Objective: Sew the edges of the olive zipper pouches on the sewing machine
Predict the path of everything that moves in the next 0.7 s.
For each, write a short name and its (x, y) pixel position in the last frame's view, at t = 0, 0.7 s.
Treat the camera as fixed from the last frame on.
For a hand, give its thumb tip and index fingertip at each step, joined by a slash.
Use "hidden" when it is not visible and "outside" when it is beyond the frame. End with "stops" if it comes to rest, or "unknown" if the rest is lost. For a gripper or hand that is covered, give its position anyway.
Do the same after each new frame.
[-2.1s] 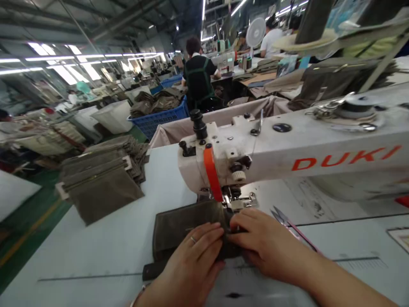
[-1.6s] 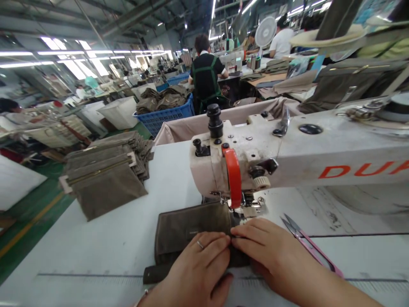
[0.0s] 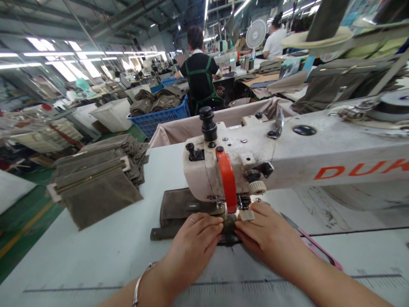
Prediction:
left hand: (221, 235)/(228, 228) (226, 222)/(228, 223)
right hand: (239, 226)/(238, 232) (237, 226)/(226, 222)

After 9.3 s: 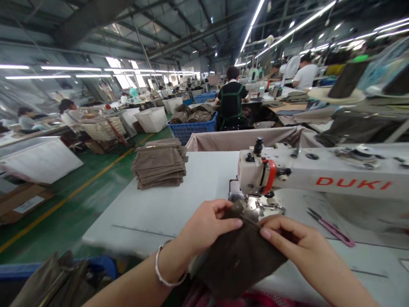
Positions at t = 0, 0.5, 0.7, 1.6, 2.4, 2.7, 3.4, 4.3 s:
olive zipper pouch: (240, 254) (249, 255) (250, 256) (221, 208) stops
left hand: (247, 225)/(244, 215) (239, 227)/(236, 217) (241, 228)/(237, 220) (238, 191)/(240, 189) (241, 212)/(250, 207) (241, 211)/(249, 206) (244, 228)/(249, 205) (243, 225)/(255, 219)
right hand: (265, 232)/(262, 240) (269, 237)/(272, 244) (272, 239)/(274, 248) (248, 214)/(242, 213) (254, 221)/(247, 220) (254, 221)/(246, 220) (268, 224)/(254, 219) (260, 240)/(252, 238)

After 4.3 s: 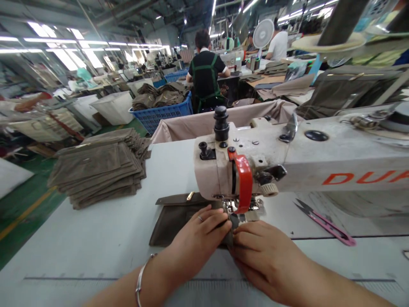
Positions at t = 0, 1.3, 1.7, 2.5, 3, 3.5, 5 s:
olive zipper pouch: (192, 222) (193, 210) (194, 209) (198, 209) (199, 211) (199, 216) (197, 248)
left hand: (219, 238)/(234, 227) (226, 234)/(232, 233) (212, 210)/(216, 210) (205, 221)/(216, 216) (181, 218)/(196, 207) (167, 214)/(183, 206) (229, 216)/(222, 219)
right hand: (240, 261)/(230, 259) (249, 249)/(231, 241) (248, 247)/(232, 244) (234, 212)/(228, 214) (236, 211)/(238, 217) (242, 210)/(254, 231) (198, 279)/(190, 264)

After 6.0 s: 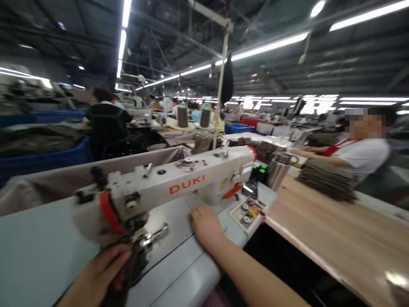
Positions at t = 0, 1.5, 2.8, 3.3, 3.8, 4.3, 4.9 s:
olive zipper pouch: (118, 281) outside (78, 286) (93, 273) (82, 278) stops
left hand: (141, 245)/(139, 254) (133, 252)/(129, 268) (117, 289)/(129, 274) outside/(83, 285) outside/(100, 281) (126, 285)/(135, 278) (127, 285)/(136, 279)
right hand: (191, 219)/(192, 218) (147, 262)/(139, 258) (139, 277)/(137, 282) (142, 279)/(130, 285) (146, 279)/(132, 285) (146, 278)/(136, 287) (144, 284)/(134, 290)

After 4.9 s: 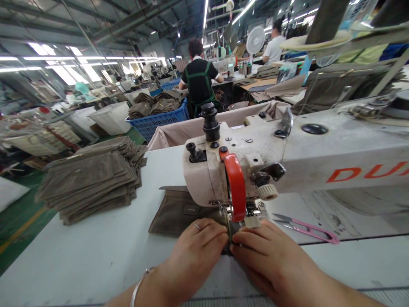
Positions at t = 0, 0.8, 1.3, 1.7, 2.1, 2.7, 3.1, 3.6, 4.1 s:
olive zipper pouch: (190, 215) (189, 213) (191, 199) (192, 200) (185, 250) (188, 276) (209, 274) (208, 263) (204, 270)
left hand: (224, 247)/(231, 243) (225, 238)/(232, 235) (218, 215)/(226, 215) (215, 211)/(222, 210) (212, 232)/(228, 225) (208, 228)/(233, 219) (213, 234)/(234, 226) (222, 261)/(233, 236) outside
right hand: (242, 259)/(231, 257) (246, 254)/(228, 240) (240, 231)/(230, 221) (239, 230)/(230, 221) (241, 234)/(229, 225) (238, 243)/(230, 237) (243, 247)/(227, 231) (246, 251)/(232, 241) outside

